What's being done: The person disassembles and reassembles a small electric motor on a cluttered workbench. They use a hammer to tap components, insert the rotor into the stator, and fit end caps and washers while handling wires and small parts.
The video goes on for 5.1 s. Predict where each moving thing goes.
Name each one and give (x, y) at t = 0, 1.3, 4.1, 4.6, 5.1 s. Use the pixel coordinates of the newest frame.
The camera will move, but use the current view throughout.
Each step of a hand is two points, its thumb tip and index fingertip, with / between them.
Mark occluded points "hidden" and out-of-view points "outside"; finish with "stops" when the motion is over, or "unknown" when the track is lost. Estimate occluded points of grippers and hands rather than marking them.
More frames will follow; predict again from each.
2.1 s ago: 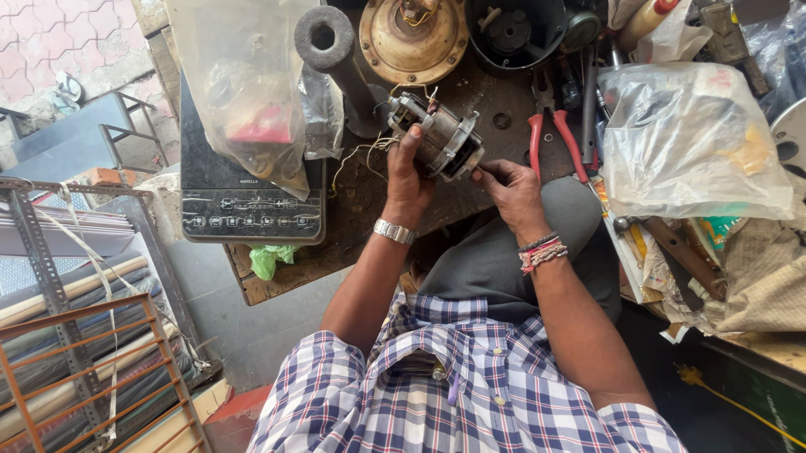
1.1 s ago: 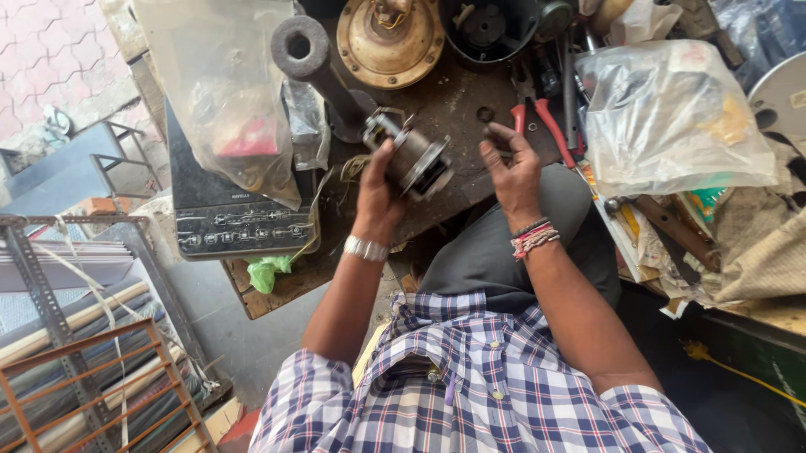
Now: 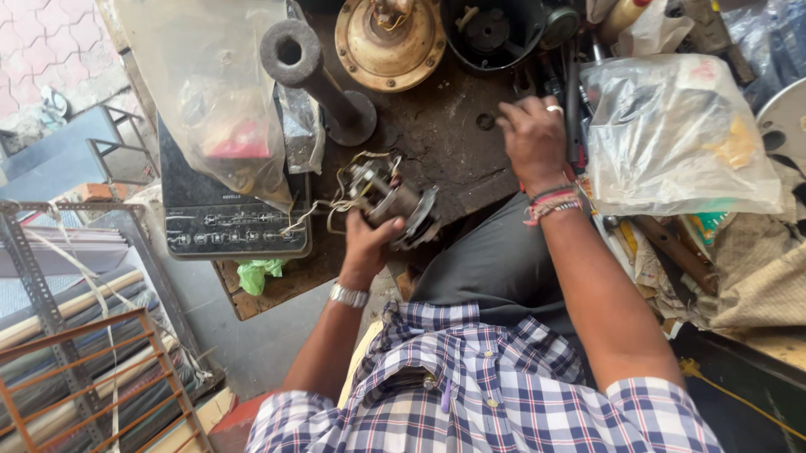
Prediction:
small electric motor with wires: (395, 206) (436, 173) (440, 169) (412, 170) (436, 153)
left hand: (400, 221)/(386, 192) (442, 189)/(430, 165) (442, 183)/(428, 156) (411, 179)/(406, 158) (434, 161)/(427, 144)
right hand: (501, 125)/(503, 108) (508, 158)/(509, 160) (455, 24)/(455, 12) (520, 147)/(523, 138) (505, 137)/(509, 128)

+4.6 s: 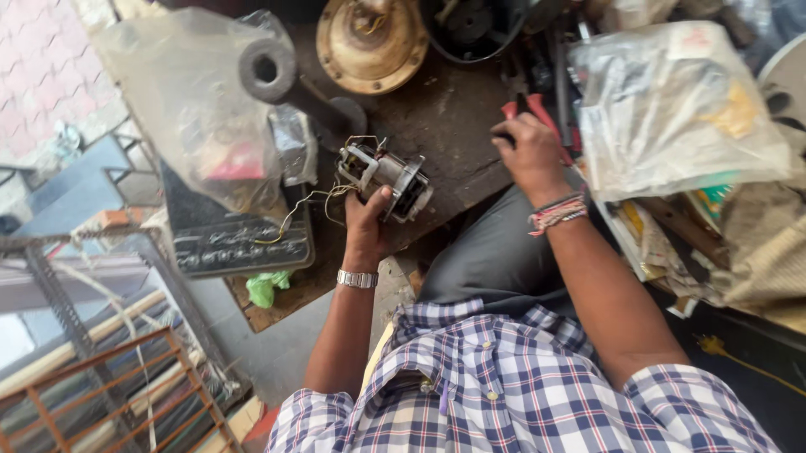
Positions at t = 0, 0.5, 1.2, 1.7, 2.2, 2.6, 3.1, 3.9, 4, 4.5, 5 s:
small electric motor with wires: (388, 180) (410, 158) (409, 161) (410, 162) (409, 161) (411, 162) (409, 160) (407, 160) (406, 158) (411, 160) (408, 154)
black plastic motor housing: (474, 21) (474, 21) (447, 53) (461, 39) (445, 35) (457, 26) (459, 55) (471, 13) (452, 4) (446, 14) (446, 14)
left hand: (387, 190)/(381, 168) (408, 167)/(401, 149) (406, 177)/(402, 154) (405, 176)/(403, 153) (404, 175)/(401, 151) (405, 175)/(402, 150) (403, 173)/(400, 148) (400, 173)/(398, 149) (401, 173)/(399, 149) (405, 174)/(403, 149) (403, 160)/(405, 149)
right hand: (494, 140)/(496, 130) (478, 133)/(480, 124) (470, 114)/(476, 93) (474, 102)/(478, 93) (469, 80)/(493, 58) (478, 61)/(498, 50) (465, 82)/(514, 17) (473, 33)/outside (474, 17)/outside (455, 137)/(472, 109) (476, 134)/(481, 127)

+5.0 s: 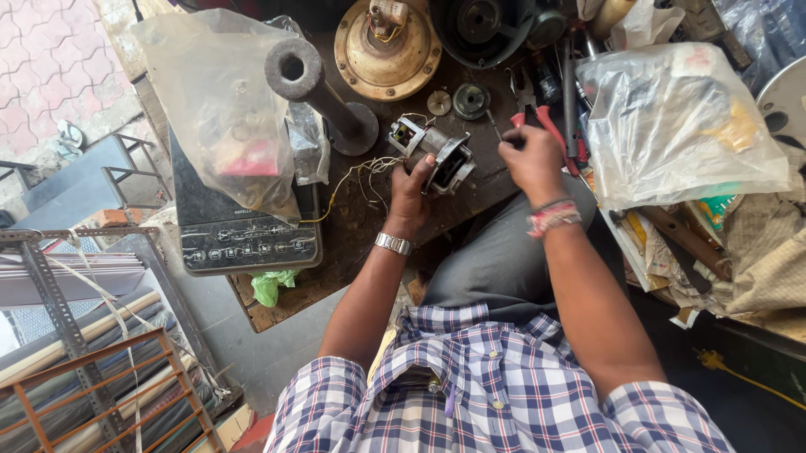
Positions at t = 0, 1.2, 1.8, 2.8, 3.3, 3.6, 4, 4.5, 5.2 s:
long thin screw: (494, 125) (467, 181) (456, 185) (450, 175) (442, 185) (446, 184) (439, 174) hidden hidden
left hand: (429, 160)/(429, 151) (441, 159)/(437, 150) (406, 149)/(427, 148) (403, 142)/(426, 142) (404, 143)/(425, 143) (405, 143)/(425, 143) (407, 144)/(425, 143) (405, 141)/(424, 142) (404, 137)/(424, 139)
right hand: (500, 142)/(506, 136) (475, 190)/(477, 182) (466, 194)/(467, 184) (454, 193)/(461, 174) (450, 199)/(453, 182) (449, 194)/(462, 183) (432, 184)/(459, 173) (450, 168)/(461, 152) (440, 181)/(472, 143)

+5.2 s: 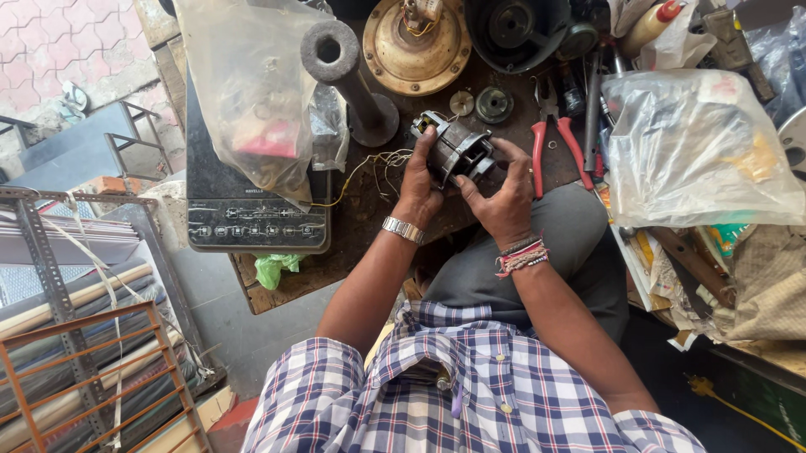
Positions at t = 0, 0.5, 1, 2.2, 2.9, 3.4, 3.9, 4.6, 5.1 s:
small electric motor with wires: (456, 148) (454, 151) (452, 152) (450, 150) (453, 151) (453, 152) (449, 146) (397, 185) (454, 144)
dark round cap: (492, 104) (492, 104) (492, 104) (492, 104) (492, 104) (524, 89) hidden hidden hidden
long thin screw: hidden hidden hidden hidden hidden hidden hidden (428, 130) (466, 136)
left hand: (427, 130)/(445, 135) (427, 134)/(444, 136) (426, 134)/(443, 134) (425, 136)/(445, 139) (428, 134)/(447, 138) (429, 129)/(448, 133) (423, 135)/(443, 138) (362, 164)/(389, 161) (413, 119)/(453, 119)
right hand: (460, 177)/(497, 142) (451, 178)/(504, 133) (447, 191)/(505, 139) (466, 157)/(485, 140) (499, 117)/(513, 101) (515, 87)/(525, 82) (509, 114)/(510, 106) (445, 127)/(446, 126) (504, 136)/(498, 122)

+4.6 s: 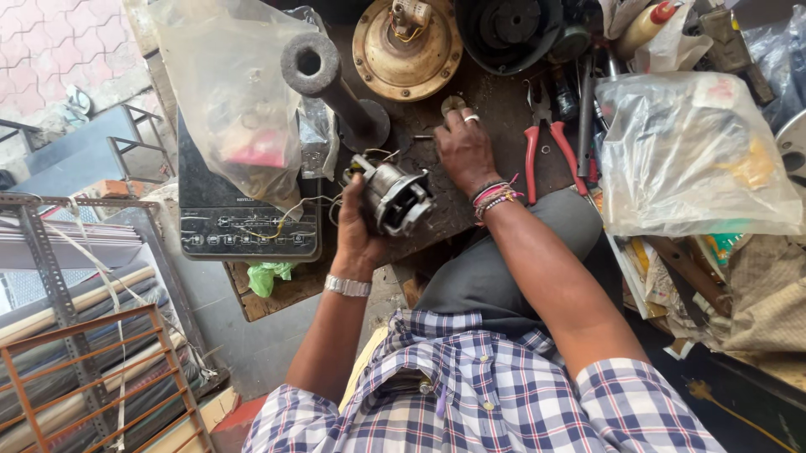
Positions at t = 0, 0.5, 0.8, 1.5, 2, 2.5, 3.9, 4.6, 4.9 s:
small electric motor with wires: (392, 196) (449, 153) (435, 140) stops
long thin screw: (423, 137) (461, 145) (495, 152) (479, 158) (481, 156) (481, 159) (468, 163) (466, 158) (464, 154)
left hand: (355, 177)/(383, 172) (407, 129)/(448, 127) (391, 129)/(441, 122) (389, 130)/(437, 121) (389, 130)/(437, 122) (390, 131)/(438, 120) (386, 135)/(431, 128) stops
right hand: (440, 134)/(442, 133) (501, 143)/(495, 129) (505, 157)/(508, 141) (492, 163)/(491, 156) (489, 161)/(495, 158) (483, 162)/(492, 156) (467, 163)/(477, 156) (470, 163)/(478, 156) (474, 170)/(472, 159)

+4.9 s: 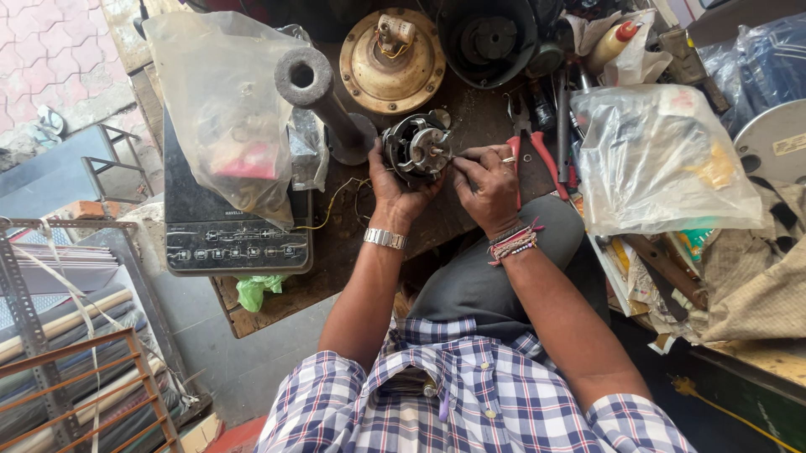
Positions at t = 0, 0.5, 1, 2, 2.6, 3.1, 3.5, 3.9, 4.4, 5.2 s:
small electric motor with wires: (418, 147) (432, 152) stops
clear plastic bag of parts: (662, 160) (662, 160) (662, 160) (698, 119) (699, 136) stops
grey metal rod: (563, 130) (563, 130) (563, 130) (563, 130) (566, 107) (510, 122) (503, 123) (503, 123) (503, 123) (493, 116)
red-handled pliers: (525, 137) (525, 137) (525, 137) (525, 137) (525, 137) (525, 137) (523, 139) (520, 135) (506, 115) (504, 114)
left hand: (374, 141)/(416, 132) (395, 139)/(425, 135) (410, 141)/(428, 139) stops
right hand: (457, 171)/(454, 160) (482, 156)/(485, 148) (516, 178)/(518, 162) (656, 146)/(665, 131) (546, 162)/(557, 128) (500, 179)/(500, 157) (496, 188)/(520, 146) (509, 179)/(507, 150) (496, 158)/(494, 140) (498, 167)/(496, 138)

